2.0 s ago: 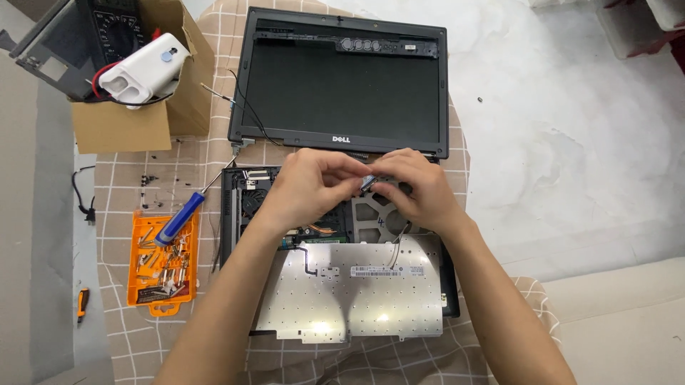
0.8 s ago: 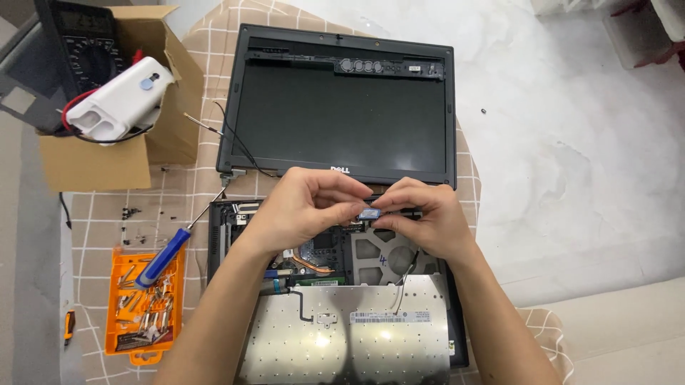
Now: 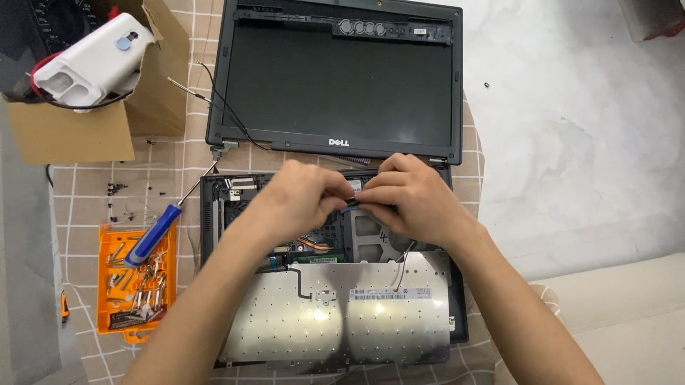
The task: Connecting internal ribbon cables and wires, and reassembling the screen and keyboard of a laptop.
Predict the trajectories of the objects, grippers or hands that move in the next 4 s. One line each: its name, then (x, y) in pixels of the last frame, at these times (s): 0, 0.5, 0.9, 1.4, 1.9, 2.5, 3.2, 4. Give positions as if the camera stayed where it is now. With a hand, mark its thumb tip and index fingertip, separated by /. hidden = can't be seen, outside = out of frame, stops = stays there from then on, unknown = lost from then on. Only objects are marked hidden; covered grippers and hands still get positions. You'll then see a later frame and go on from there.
display cable with blue-tabbed connector: (353, 201) (352, 205) (352, 206) hidden hidden (357, 232) (352, 240) (352, 240)
left hand: (336, 200)/(348, 200) (340, 207)/(339, 200) (337, 202)/(339, 206) (340, 186)/(342, 190) (335, 194)/(337, 196) (327, 211)/(321, 200) (306, 307)/(294, 291) outside/(249, 322)
right hand: (367, 202)/(361, 200) (367, 206)/(361, 201) (368, 211)/(364, 208) (369, 204)/(372, 196) (376, 208)/(379, 197) (367, 244)/(382, 230) (428, 271)/(438, 264) outside/(401, 330)

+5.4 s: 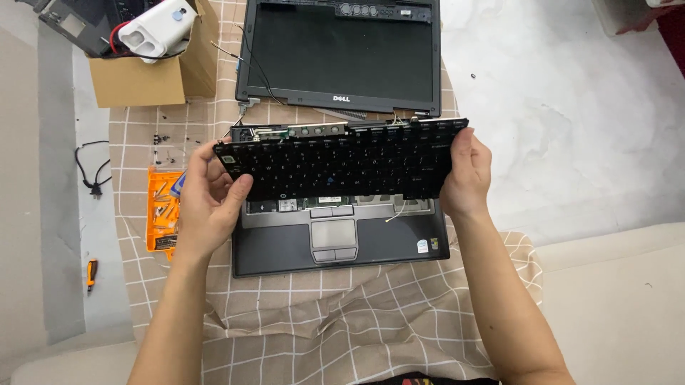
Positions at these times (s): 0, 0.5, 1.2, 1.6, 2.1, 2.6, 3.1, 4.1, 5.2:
Dell laptop screen assembly: (342, 49) (342, 49) (342, 49) (342, 49) (342, 49) (342, 49) (342, 49) (342, 50) (351, 16)
laptop keyboard with silver backing: (342, 164) (341, 186) (349, 257) (344, 263) (336, 259) stops
left hand: (251, 176)/(230, 140) (235, 174)/(225, 155) (281, 249)/(267, 237) (285, 284)/(273, 259) (304, 310)/(296, 259) (356, 173)/(357, 176) (342, 184)/(348, 192) (252, 109)/(251, 129) (243, 81)/(221, 60)
right hand: (474, 131)/(434, 145) (457, 163)/(429, 183) (417, 177)/(409, 177) (378, 167)/(373, 163) (369, 169)/(378, 166) (395, 161)/(393, 141) (374, 158)/(380, 131) (398, 146)/(395, 124) (466, 50)/(453, 86)

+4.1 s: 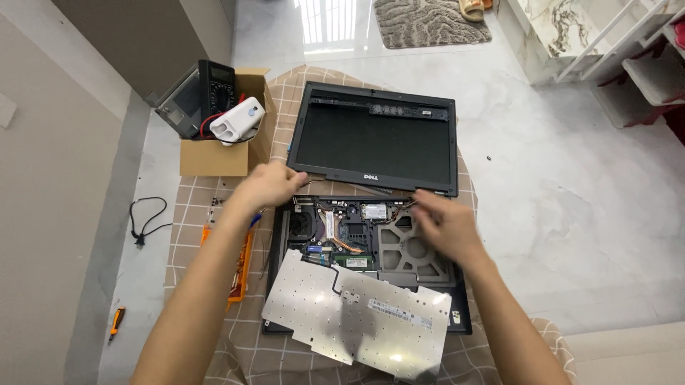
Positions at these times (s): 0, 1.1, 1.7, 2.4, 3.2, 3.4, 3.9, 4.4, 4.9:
Dell laptop screen assembly: (375, 137) (383, 113) (376, 120) (380, 110) (359, 132) (357, 130) (354, 140) stops
long black hinge cover strip: (379, 108) (379, 108) (379, 108) (206, 54) (258, 93) stops
left hand: (305, 177)/(300, 191) (301, 157)/(286, 141) (301, 169)/(296, 132) (166, 116)/(167, 107) (269, 164)/(269, 157) (262, 156)/(265, 152) (259, 157)/(268, 157) (261, 164)/(267, 164) (267, 166)/(271, 164)
right hand: (417, 212)/(415, 194) (472, 143)/(463, 168) (466, 137)/(450, 158) (478, 142)/(455, 147) (468, 155)/(448, 156) (459, 226)/(440, 141) (455, 227)/(439, 153) (465, 209)/(453, 171) (451, 213)/(448, 190)

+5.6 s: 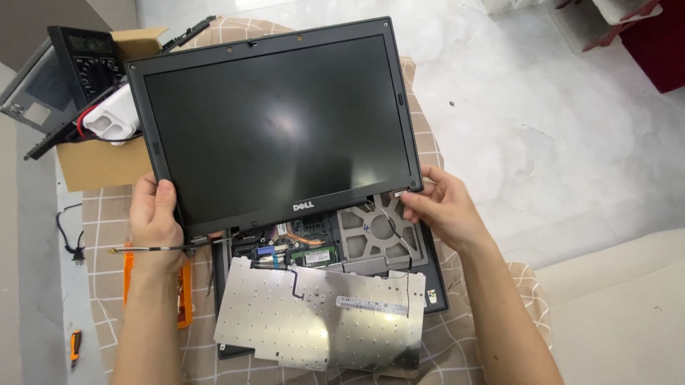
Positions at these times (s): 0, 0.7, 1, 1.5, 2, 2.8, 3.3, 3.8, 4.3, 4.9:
Dell laptop screen assembly: (280, 126) (280, 121) (302, 171) (322, 286) (309, 284) (314, 281) (311, 272) stops
left hand: (162, 180)/(170, 177) (167, 195)/(169, 178) (184, 241)/(174, 220) (200, 303)/(220, 297) (202, 309)/(211, 292) (329, 241)/(333, 208) (380, 195)/(389, 187) (381, 188)/(387, 186) (395, 181)/(388, 182) (402, 182)/(392, 182)
right hand: (406, 195)/(403, 172) (423, 193)/(421, 168) (428, 194)/(429, 187) (439, 187)/(418, 204) (414, 207)/(413, 179) (417, 197)/(409, 179) (419, 207)/(419, 195) (418, 207)/(418, 194) (412, 206)/(412, 194) (412, 203)/(409, 199)

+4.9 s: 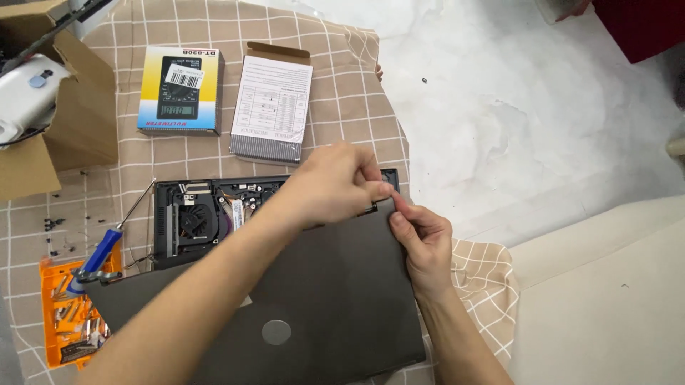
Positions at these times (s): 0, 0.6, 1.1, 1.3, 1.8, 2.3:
Dell laptop screen assembly: (273, 308) (273, 317) (268, 325) (267, 323) (266, 314) (276, 268)
left hand: (385, 194)/(374, 194) (391, 200)/(378, 198) (387, 204)/(380, 210) (383, 198)/(370, 198) (373, 177)/(371, 197) (358, 204)/(360, 192)
right hand: (397, 215)/(393, 209) (406, 218)/(403, 216) (406, 221)/(395, 206) (381, 253)/(383, 207) (380, 267)/(371, 215) (368, 255)/(362, 206)

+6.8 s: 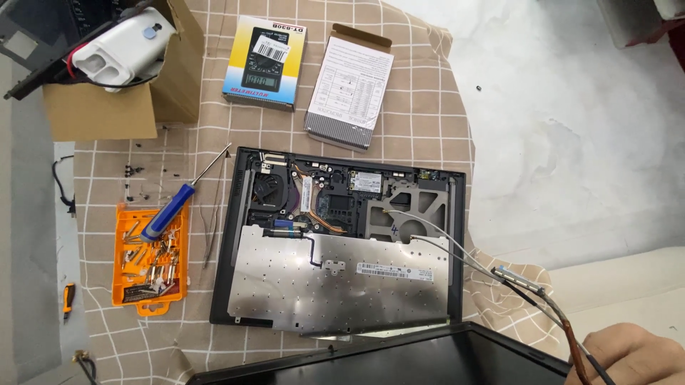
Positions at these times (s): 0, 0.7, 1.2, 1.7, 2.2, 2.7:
Dell laptop screen assembly: (396, 366) (409, 378) outside outside outside outside
display cable with blue-tabbed connector: (519, 280) (515, 265) (555, 251) (531, 228) (503, 218) (461, 249)
right hand: outside outside outside outside outside outside/(655, 277)

